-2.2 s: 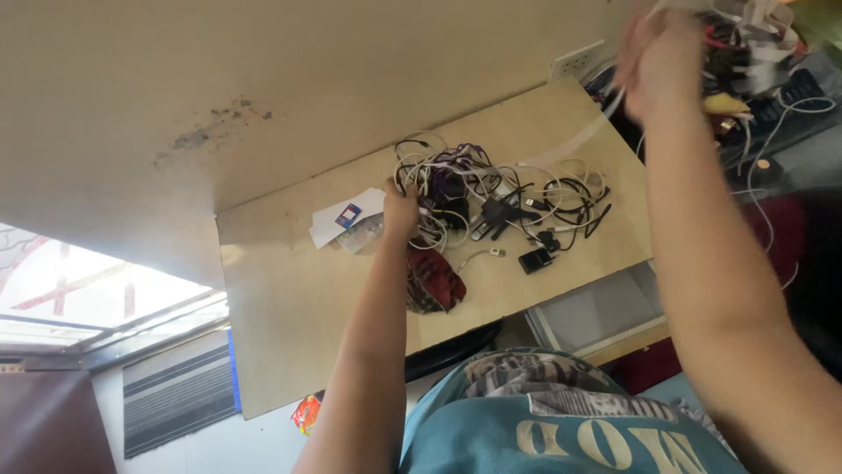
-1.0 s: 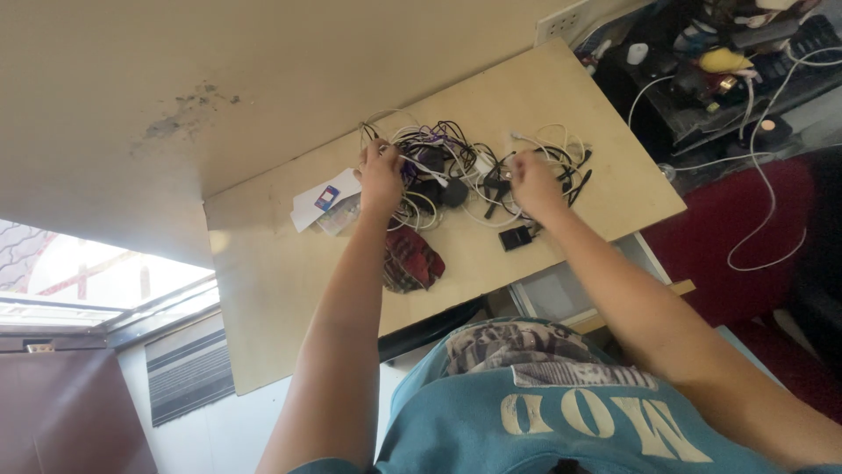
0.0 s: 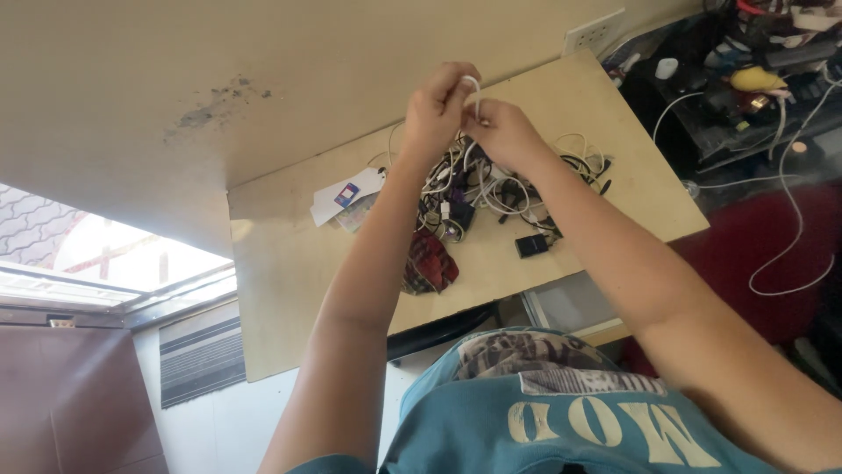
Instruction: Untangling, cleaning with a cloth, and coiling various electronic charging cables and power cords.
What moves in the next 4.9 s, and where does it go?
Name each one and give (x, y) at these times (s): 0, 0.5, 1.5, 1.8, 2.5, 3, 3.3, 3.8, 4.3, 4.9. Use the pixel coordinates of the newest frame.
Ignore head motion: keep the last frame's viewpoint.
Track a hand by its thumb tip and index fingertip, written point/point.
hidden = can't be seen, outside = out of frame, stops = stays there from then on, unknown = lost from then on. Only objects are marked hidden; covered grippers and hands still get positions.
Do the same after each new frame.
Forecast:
white charging cable: (475, 112) (507, 71) (493, 117) (538, 72) (465, 148) (567, 101) (529, 80) (428, 175) (390, 182) (283, 224)
tangled bunch of cables: (458, 191) (463, 186) (470, 183) (454, 174) (449, 173) (443, 183) (453, 178) (453, 178) (453, 178) (466, 169)
dark gray power adapter: (503, 114) (571, 30) (531, 116) (544, 110) (573, 97) (594, 87) (580, 100) (532, 128) hidden hidden
left hand: (465, 83)/(472, 77) (452, 125)/(450, 120) (494, 169)/(500, 131) (410, 141)/(422, 125) (412, 150)/(415, 140) (385, 170)/(387, 157) (384, 198)/(380, 188) (420, 202)/(425, 201) (353, 114)/(354, 104) (132, 258)/(114, 253)
right hand: (460, 121)/(460, 118) (576, 10)/(557, 12) (541, 58)/(529, 76) unknown

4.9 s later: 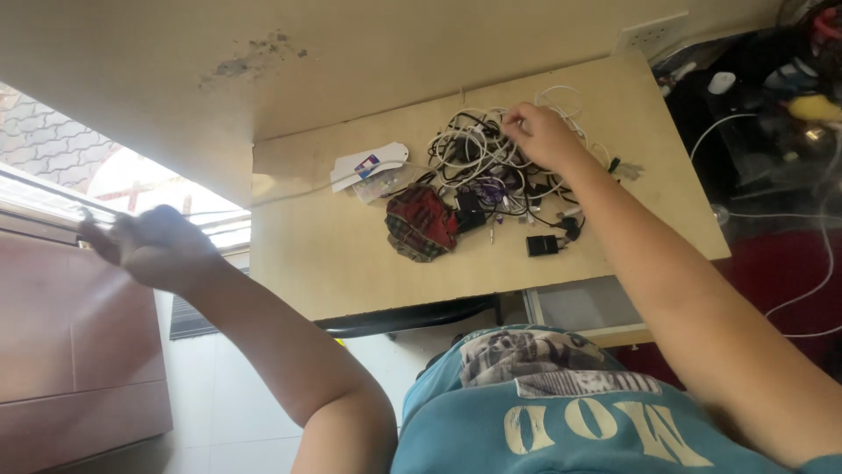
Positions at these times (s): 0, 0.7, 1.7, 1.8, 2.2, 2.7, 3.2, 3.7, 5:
white charging cable: (296, 195) (455, 159) (461, 50) (413, 111) (364, 173) (355, 69) (422, 161) (390, 54) (249, 108)
tangled bunch of cables: (493, 165) (492, 163) (516, 176) (516, 176) (516, 176) (516, 176) (516, 176) (517, 179) (548, 165)
left hand: (138, 211)/(119, 203) (413, 183)/(405, 174) (428, 125)/(422, 117) (457, 119)/(452, 105) (389, 98)/(418, 98) (293, 80)/(309, 54) (449, 87)/(464, 86) outside (194, 64)/(204, 59)
right hand: (506, 127)/(510, 121) (492, 137)/(492, 135) (471, 0)/outside (418, 97)/(386, 76) (447, 139)/(459, 92) (500, 15)/(491, 22) (391, 57)/(375, 50) (489, 115)/(503, 100) (479, 187)/(475, 178)

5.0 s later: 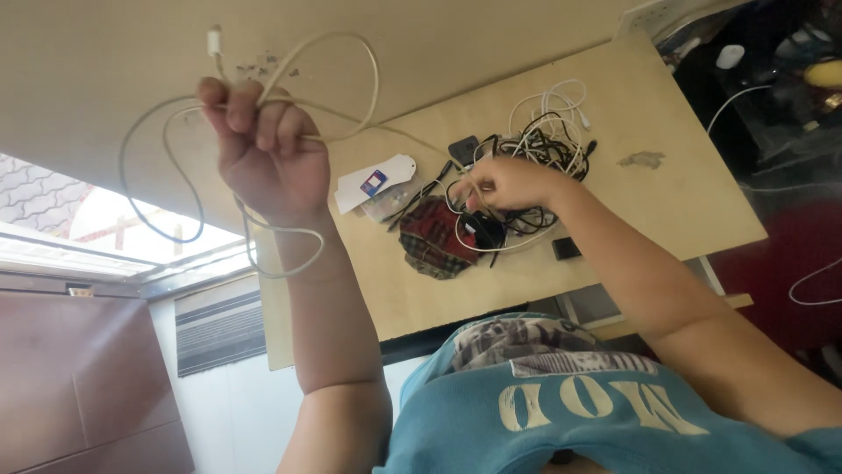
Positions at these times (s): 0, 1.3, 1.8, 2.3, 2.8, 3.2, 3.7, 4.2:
white charging cable: (250, 145) (429, 110) (383, 143) (361, 239) (401, 264) (383, 230) (386, 236) (411, 276)
red plaid and green cloth: (435, 238) (435, 238) (435, 238) (435, 238) (435, 238) (374, 131) (341, 117) (365, 268)
tangled bunch of cables: (533, 171) (552, 136) stops
left hand: (199, 110)/(207, 105) (438, 105)/(430, 93) (336, 112)/(353, 109) (345, 178)/(358, 181) (382, 253)/(378, 221) (371, 256)/(360, 212) (349, 247)/(358, 234) (466, 323)/(470, 308)
right hand: (473, 198)/(468, 191) (381, 62)/(378, 80) (446, 173)/(428, 160) (448, 239)/(444, 231) (491, 220)/(483, 201) (449, 227)/(444, 199) (464, 169)/(462, 166) (483, 239)/(461, 250)

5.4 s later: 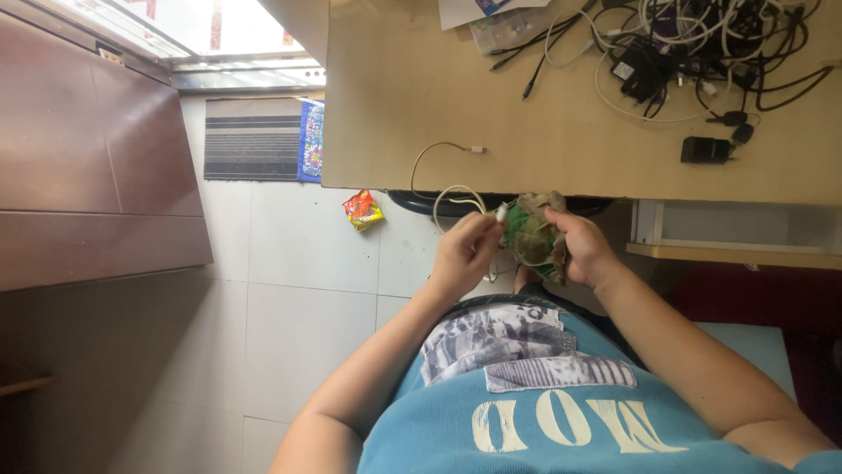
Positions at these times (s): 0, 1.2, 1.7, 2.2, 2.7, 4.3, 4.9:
white charging cable: (450, 195) (453, 200) (476, 223) (517, 262) (498, 269) (485, 227) (454, 223)
red plaid and green cloth: (537, 234) (515, 247) (565, 317) (552, 456) (547, 444) (760, 203) (723, 212)
left hand: (501, 233)/(501, 229) (473, 183)/(453, 167) (462, 191)/(462, 202) (492, 267)/(515, 265) (478, 236)/(496, 237) (90, 139)/(114, 138) (89, 166)/(117, 157)
right hand: (550, 209)/(531, 212) (521, 207)/(527, 201) (535, 207)/(522, 193) (522, 275)/(518, 267) (504, 291)/(523, 294) (826, 130)/(798, 135) (794, 140)/(764, 147)

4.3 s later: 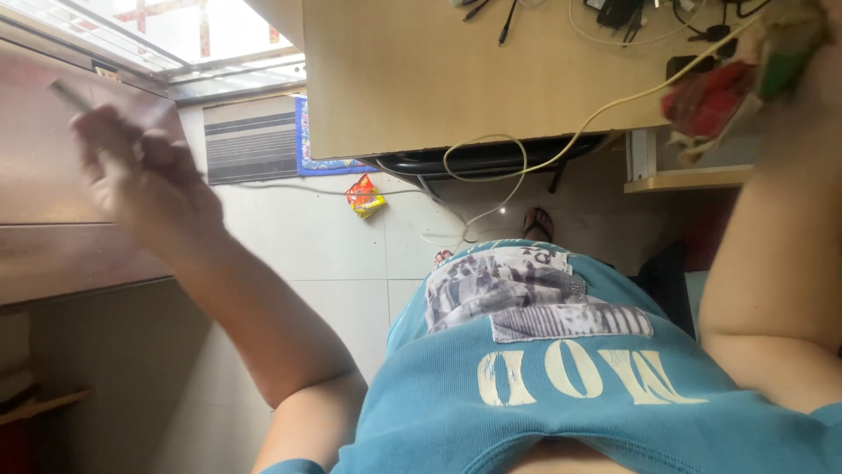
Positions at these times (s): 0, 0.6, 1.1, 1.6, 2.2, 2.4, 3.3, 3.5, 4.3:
white charging cable: (480, 171) (451, 177) (492, 232) (514, 187) (523, 164) (516, 156) (510, 167) (517, 204) (490, 147)
red plaid and green cloth: (743, 79) (725, 114) (615, 200) (517, 161) (526, 173) (521, 178) (583, 112) (527, 149) (541, 187)
left hand: (92, 122)/(115, 120) (96, 153)/(121, 142) (409, 126)/(418, 123) (518, 138)/(518, 127) (526, 109)/(542, 107) (518, 106)/(531, 108) (511, 90)/(533, 84) (532, 94)/(540, 82) (458, 70)/(481, 70)
right hand: (822, 30)/(793, 40) (793, 55)/(763, 66) (608, 143)/(609, 133) (577, 137)/(539, 136) (545, 138)/(529, 127) (544, 162)/(535, 163) (622, 81)/(578, 70) (559, 100)/(522, 92) (592, 154)/(557, 149)

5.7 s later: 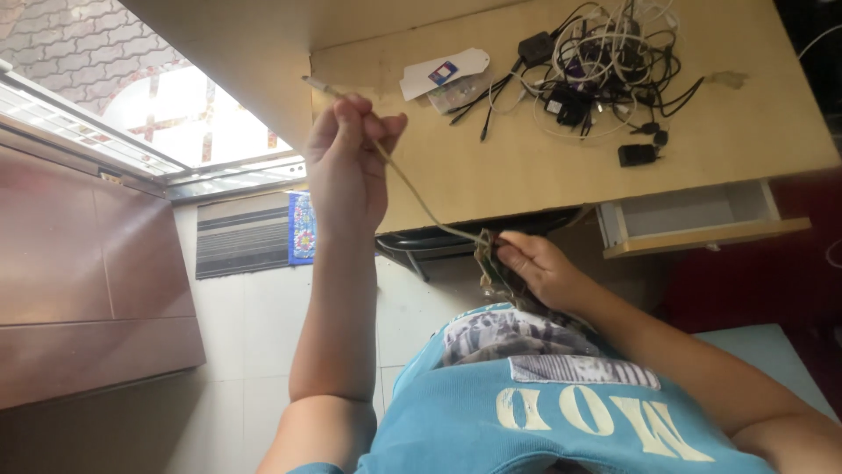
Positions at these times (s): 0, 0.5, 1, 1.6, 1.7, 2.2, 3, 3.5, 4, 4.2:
white charging cable: (421, 204) (420, 243) (511, 206) (503, 194) (522, 194) (463, 187) (533, 255) (499, 209) (483, 214) (427, 191)
red plaid and green cloth: (500, 270) (539, 270) (534, 243) (560, 239) (550, 238) (633, 235) (565, 187) (573, 252) (594, 251) (573, 257)
left hand: (332, 106)/(353, 111) (307, 146)/(315, 148) (498, 214)/(496, 203) (468, 179)/(474, 167) (514, 198)/(508, 188) (353, 146)/(341, 155) (514, 236)/(499, 218) (464, 196)/(467, 189) (482, 222)/(486, 152) (521, 244)/(521, 216)
right hand: (499, 251)/(486, 258) (530, 250)/(523, 257) (530, 219)/(520, 220) (550, 214)/(533, 220) (537, 211)/(521, 215) (611, 212)/(589, 221) (593, 136)/(571, 140) (555, 211)/(537, 217) (564, 218)/(555, 236) (545, 226)/(525, 234)

